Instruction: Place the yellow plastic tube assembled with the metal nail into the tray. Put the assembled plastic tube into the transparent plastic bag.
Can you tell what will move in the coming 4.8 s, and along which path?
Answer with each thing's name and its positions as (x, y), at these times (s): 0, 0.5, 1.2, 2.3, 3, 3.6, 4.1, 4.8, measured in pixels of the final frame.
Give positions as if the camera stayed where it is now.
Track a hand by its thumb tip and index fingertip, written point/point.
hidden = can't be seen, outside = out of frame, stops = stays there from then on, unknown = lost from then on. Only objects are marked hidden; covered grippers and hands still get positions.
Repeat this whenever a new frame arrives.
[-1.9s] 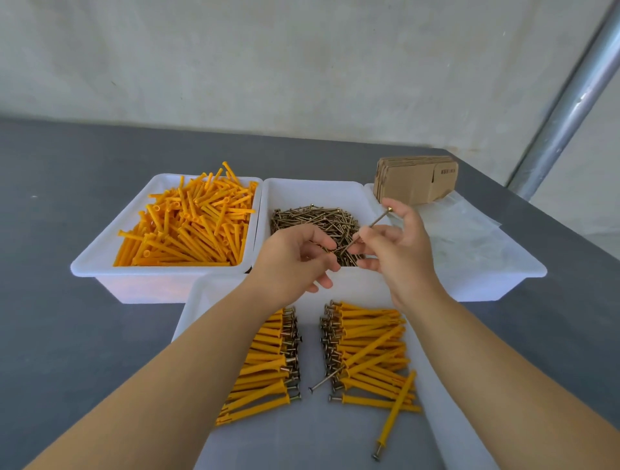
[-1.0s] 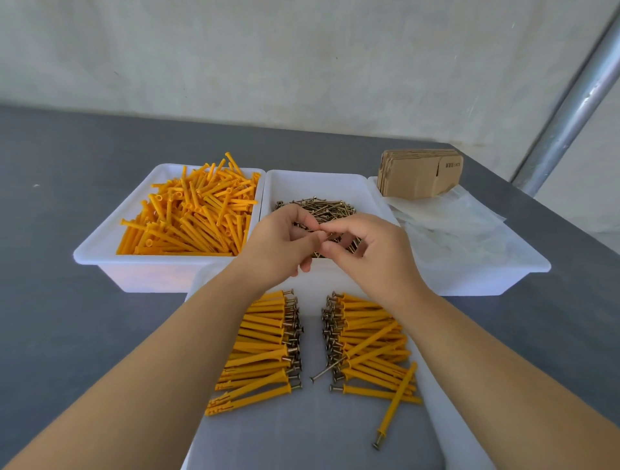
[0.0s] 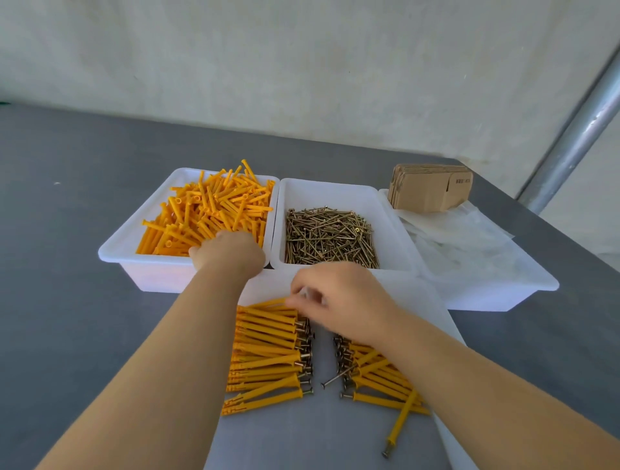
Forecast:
yellow plastic tube: hidden hidden hidden hidden (287, 284) (275, 303) stops
transparent plastic bag: (458, 227) (458, 227) (458, 227) (458, 227) (458, 227) (458, 227) (462, 225) (349, 176)
left hand: (245, 249)/(244, 251) (244, 251)/(240, 253) (245, 201)/(250, 194) (354, 252)/(353, 214) (279, 211)/(282, 210) (301, 228)/(307, 229) (279, 221)/(282, 225) (300, 195)/(287, 188)
right hand: (285, 297)/(291, 293) (329, 270)/(337, 266) (353, 216)/(346, 199) (357, 245)/(342, 216) (321, 283)/(313, 276) (290, 294)/(284, 292) (426, 236)/(420, 229) (347, 237)/(344, 204)

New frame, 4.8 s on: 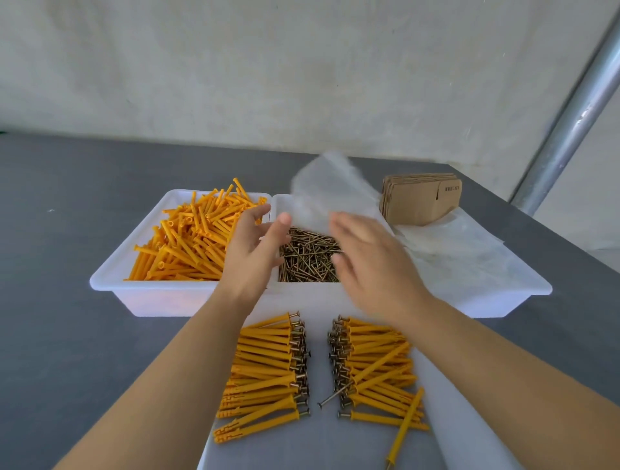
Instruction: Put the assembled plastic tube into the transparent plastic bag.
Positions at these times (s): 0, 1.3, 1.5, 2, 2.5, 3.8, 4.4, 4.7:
transparent plastic bag: (334, 194) (348, 246) (349, 273) (319, 273) (339, 393) (276, 443) stops
left hand: (286, 216)/(275, 208) (367, 280)/(337, 271) (351, 282)/(340, 286) (366, 296)/(360, 296) (370, 355)/(380, 309) (300, 373)/(284, 371) (295, 384)/(284, 384) (286, 380)/(292, 383)
right hand: (336, 254)/(332, 221) (341, 256)/(355, 272) (344, 265)/(355, 276) (342, 275)/(345, 262) (339, 317)/(340, 320) (322, 380)/(336, 386) (352, 353)/(341, 348) (373, 336)/(355, 337)

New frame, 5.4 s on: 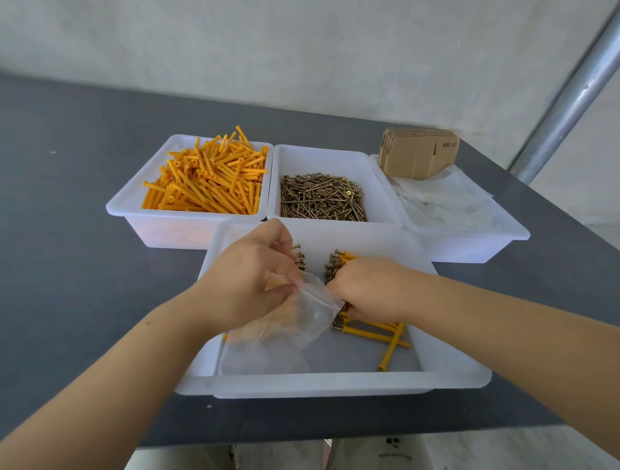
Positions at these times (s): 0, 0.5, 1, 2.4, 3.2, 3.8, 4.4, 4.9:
transparent plastic bag: (279, 325) (284, 325) (291, 324) (286, 320) (283, 320) (285, 320) (290, 315) (287, 313)
pair of yellow tubes with nails: hidden (354, 236) (329, 245) (302, 336) (300, 335) (300, 336) (306, 325) hidden
pair of yellow tubes with nails: hidden hidden hidden hidden (358, 342) (360, 324) (315, 253) (289, 324)
left hand: (295, 293)/(305, 286) (296, 290)/(306, 286) (295, 282)/(305, 277) (298, 271)/(305, 270) (296, 270)/(304, 271) (301, 273)/(311, 277) (305, 261)/(306, 265) (300, 257)/(306, 262)
right hand: (350, 299)/(343, 301) (363, 202)/(360, 192) (337, 212)/(338, 212) (387, 340)/(382, 344) (363, 327)/(368, 329) (363, 332)/(367, 326) (323, 245)/(316, 237) (365, 279)/(356, 271)

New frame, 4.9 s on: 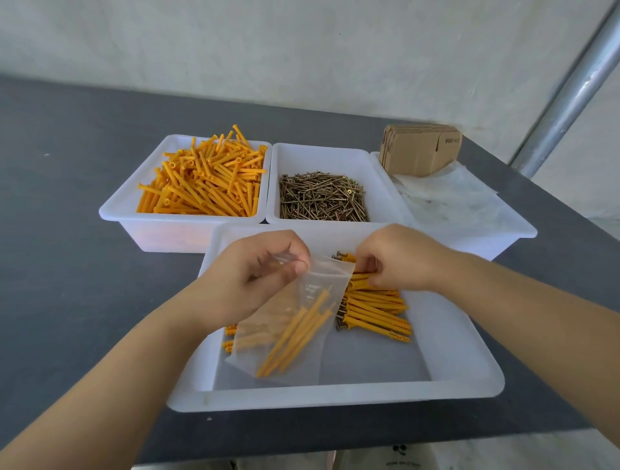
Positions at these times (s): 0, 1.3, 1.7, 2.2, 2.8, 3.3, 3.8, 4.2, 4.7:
pair of yellow tubes with nails: hidden (325, 225) (319, 253) (273, 325) hidden hidden hidden hidden hidden
pair of yellow tubes with nails: hidden hidden hidden hidden hidden hidden (373, 252) (337, 221) (282, 314)
right hand: (368, 281)/(358, 273) (335, 209)/(334, 203) (325, 236)/(321, 234) (331, 207)/(322, 218) (365, 271)/(365, 279) (365, 275)/(366, 280) (367, 260)/(364, 248) (347, 205)/(341, 197) (304, 234)/(295, 243)

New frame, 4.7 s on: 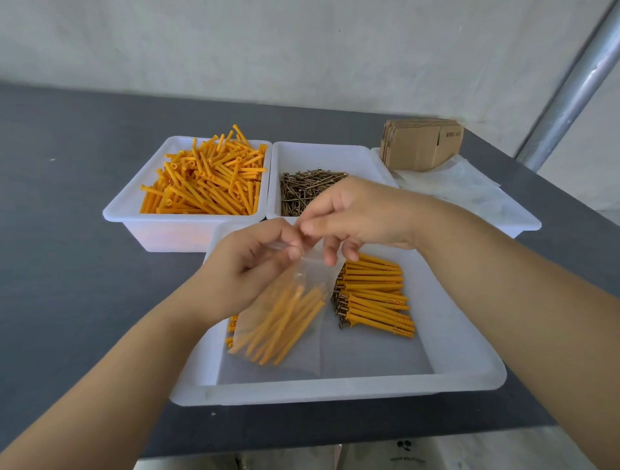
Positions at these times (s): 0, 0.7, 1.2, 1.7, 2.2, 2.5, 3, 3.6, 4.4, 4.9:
transparent plastic bag: (285, 310) (284, 300) stops
pair of yellow tubes with nails: hidden hidden (361, 255) (336, 202) hidden hidden hidden hidden hidden hidden
pair of yellow tubes with nails: hidden hidden hidden hidden hidden hidden (361, 269) (373, 234) hidden hidden
left hand: (296, 249)/(301, 255) (294, 242)/(300, 244) (293, 243)/(302, 245) (301, 247)/(304, 252) (291, 243)/(299, 246) (291, 243)/(299, 244) (294, 246)/(301, 247) (294, 246)/(301, 250) (290, 240)/(298, 243) (291, 241)/(301, 242)
right hand: (304, 231)/(294, 240) (348, 264)/(352, 254) (355, 254)/(351, 248) (345, 179)/(345, 176) (347, 223)/(339, 222) (361, 274)/(349, 259) (355, 275)/(354, 269) (366, 226)/(364, 218) (326, 175)/(321, 196) (366, 281)/(362, 273)

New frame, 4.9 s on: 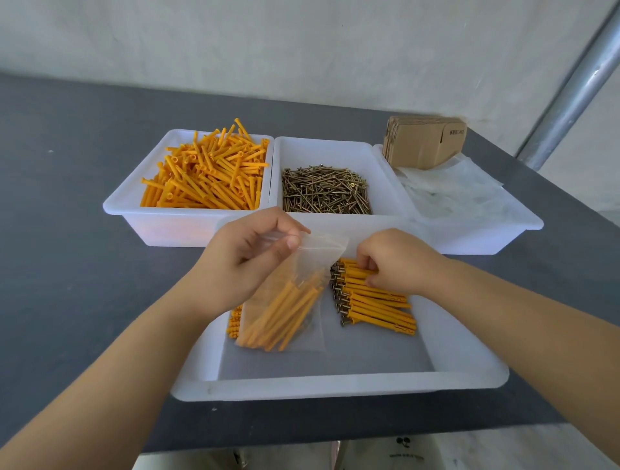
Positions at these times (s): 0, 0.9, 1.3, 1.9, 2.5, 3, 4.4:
transparent plastic bag: (289, 294) (288, 294) (286, 295) (286, 295) (285, 295) (286, 296) (274, 257)
pair of yellow tubes with nails: hidden hidden hidden hidden (367, 275) (379, 227) hidden
left hand: (294, 236)/(304, 238) (298, 238)/(304, 242) (295, 241)/(299, 247) (295, 240)/(301, 243) (296, 240)/(302, 247) (296, 243)/(302, 248) (252, 206)/(259, 210)
right hand: (367, 278)/(363, 270) (343, 179)/(342, 176) (304, 218)/(295, 219) (366, 288)/(360, 271) (364, 282)/(365, 279) (373, 228)/(374, 216) (379, 209)/(361, 211)

